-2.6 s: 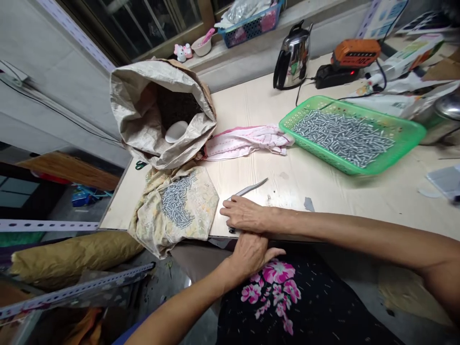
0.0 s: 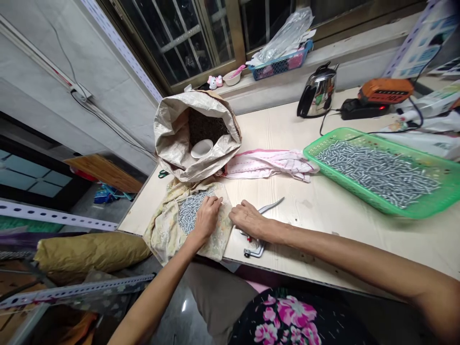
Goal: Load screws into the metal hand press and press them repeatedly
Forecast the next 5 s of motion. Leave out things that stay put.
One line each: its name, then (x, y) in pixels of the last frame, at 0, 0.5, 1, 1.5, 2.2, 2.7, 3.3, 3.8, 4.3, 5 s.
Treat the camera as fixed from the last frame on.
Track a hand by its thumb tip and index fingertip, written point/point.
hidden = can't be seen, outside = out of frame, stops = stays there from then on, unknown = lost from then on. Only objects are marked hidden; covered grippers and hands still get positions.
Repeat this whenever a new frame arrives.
metal hand press: hidden (260, 231) (260, 231) (261, 231) (265, 229) (266, 230) (269, 229) (270, 229) (270, 225) (270, 224)
left hand: (220, 206)/(224, 201) (226, 207)/(227, 209) (250, 241)/(244, 245) (254, 240)/(244, 250) (257, 243)/(248, 251) (254, 246)/(247, 252) (254, 246)/(246, 254) (251, 245)/(244, 250) (286, 242)/(285, 216) (291, 234)/(281, 238)

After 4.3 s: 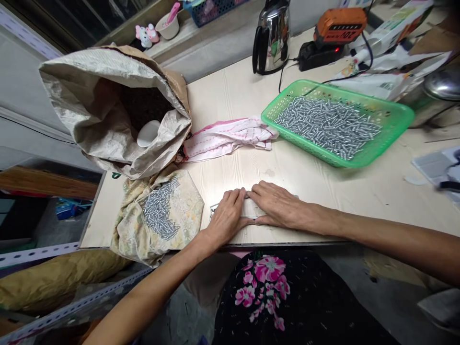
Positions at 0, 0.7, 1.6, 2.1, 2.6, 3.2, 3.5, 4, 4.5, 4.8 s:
metal hand press: (230, 209) (230, 208) (219, 222) (206, 227) (206, 227) (220, 217) (220, 217) (220, 218) (223, 216) (224, 215)
left hand: (252, 218)/(249, 193) (255, 210)/(248, 215) (263, 268)/(263, 251) (177, 230)/(178, 233) (175, 233)/(178, 229) (176, 232)/(179, 234) (171, 224)/(174, 226) (212, 225)/(213, 227) (216, 224)/(214, 232) (216, 225)/(214, 234)
right hand: (254, 220)/(251, 201) (253, 208)/(257, 213) (220, 226)/(223, 228) (209, 206)/(208, 207) unknown

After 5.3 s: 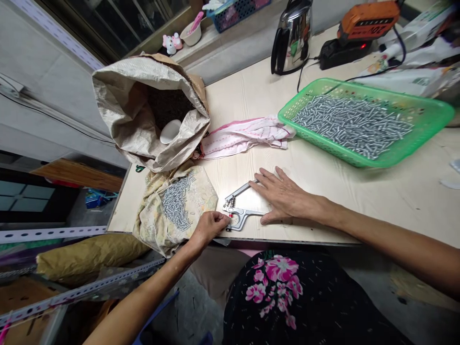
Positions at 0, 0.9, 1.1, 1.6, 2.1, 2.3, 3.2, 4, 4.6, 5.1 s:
metal hand press: (241, 209) (242, 208) (243, 208) (247, 204) (244, 200) (245, 197) (235, 208) (240, 206) stops
left hand: (232, 219)/(227, 228) (232, 218)/(225, 228) (235, 217)/(231, 215) (261, 216)/(265, 194) (264, 203)/(260, 201) (265, 213)/(264, 197) (203, 221)/(207, 215) (227, 213)/(227, 216) (230, 216)/(228, 220) (231, 218)/(229, 223)
right hand: (261, 221)/(250, 184) (262, 214)/(254, 194) (262, 214)/(254, 197) (268, 217)/(265, 198) (264, 200)/(268, 199) (268, 204)/(267, 189) (227, 216)/(231, 219) (266, 203)/(268, 193) (262, 210)/(259, 217) (262, 212)/(259, 220)

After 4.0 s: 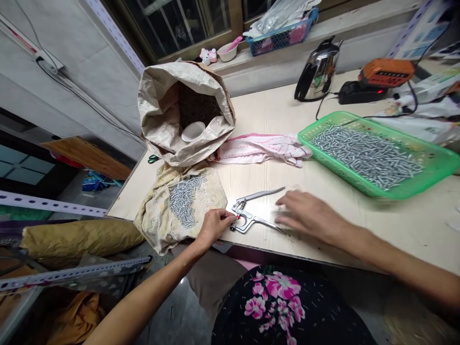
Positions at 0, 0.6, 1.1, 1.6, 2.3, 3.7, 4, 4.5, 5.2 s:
metal hand press: (250, 213) (252, 212) (250, 213) (251, 216) (251, 217) (247, 218) (247, 220) (244, 223) (248, 209)
left hand: (236, 216)/(235, 220) (239, 220)/(235, 224) (240, 223)/(235, 227) (243, 227)/(234, 232) (241, 226)/(234, 228) (295, 267)/(290, 232) (294, 265)/(284, 243) (272, 245)/(277, 245) (292, 246)/(301, 242)
right hand: (280, 213)/(282, 204) (272, 219)/(268, 226) (272, 222)/(268, 229) (270, 228)/(266, 195) (276, 227)/(273, 205) (261, 192)/(262, 192) (240, 230)/(240, 230) (242, 223)/(237, 213) (236, 227)/(237, 220)

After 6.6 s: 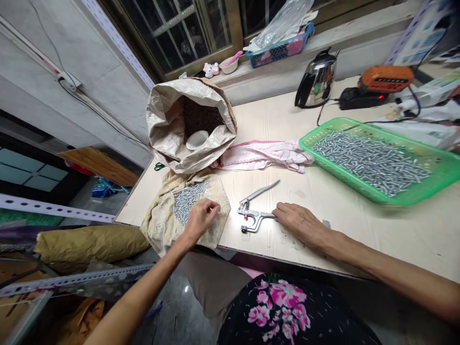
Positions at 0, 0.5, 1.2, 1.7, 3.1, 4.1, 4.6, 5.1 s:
left hand: (217, 207)/(218, 210) (244, 223)/(245, 226) (245, 222)/(243, 228) (246, 223)/(244, 229) (251, 225)/(245, 226) (257, 232)/(244, 235) (257, 233)/(244, 236) (255, 226)/(249, 226)
right hand: (281, 217)/(279, 223) (284, 221)/(281, 228) (284, 220)/(285, 229) (285, 220)/(284, 229) (288, 221)/(284, 230) (280, 226)/(280, 223) (279, 231)/(268, 193) (276, 224)/(278, 209)

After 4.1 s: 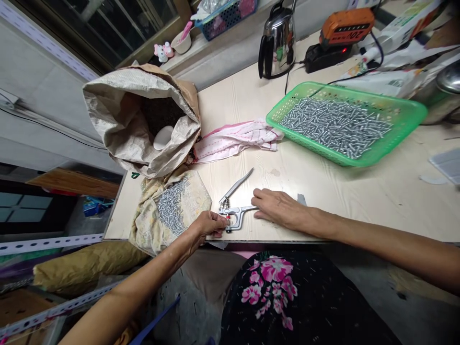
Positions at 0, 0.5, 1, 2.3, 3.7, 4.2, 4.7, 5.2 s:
metal hand press: (237, 206) (237, 205) (236, 205) (234, 212) (231, 216) (237, 211) (233, 215) (234, 217)
small silver screw: hidden hidden hidden hidden hidden hidden (218, 220) (226, 226)
left hand: (235, 223)/(226, 226) (236, 223)/(226, 228) (234, 216)/(229, 217) (272, 233)/(269, 209) (181, 194)/(182, 197) (182, 194)/(187, 197) (219, 219)/(219, 220) (226, 226)/(227, 229)
right hand: (257, 211)/(257, 207) (258, 215)/(243, 180) (255, 209)/(255, 194) (256, 193)/(256, 185) (284, 125)/(286, 117) (253, 224)/(257, 220) (257, 220)/(256, 228) (256, 223)/(256, 230)

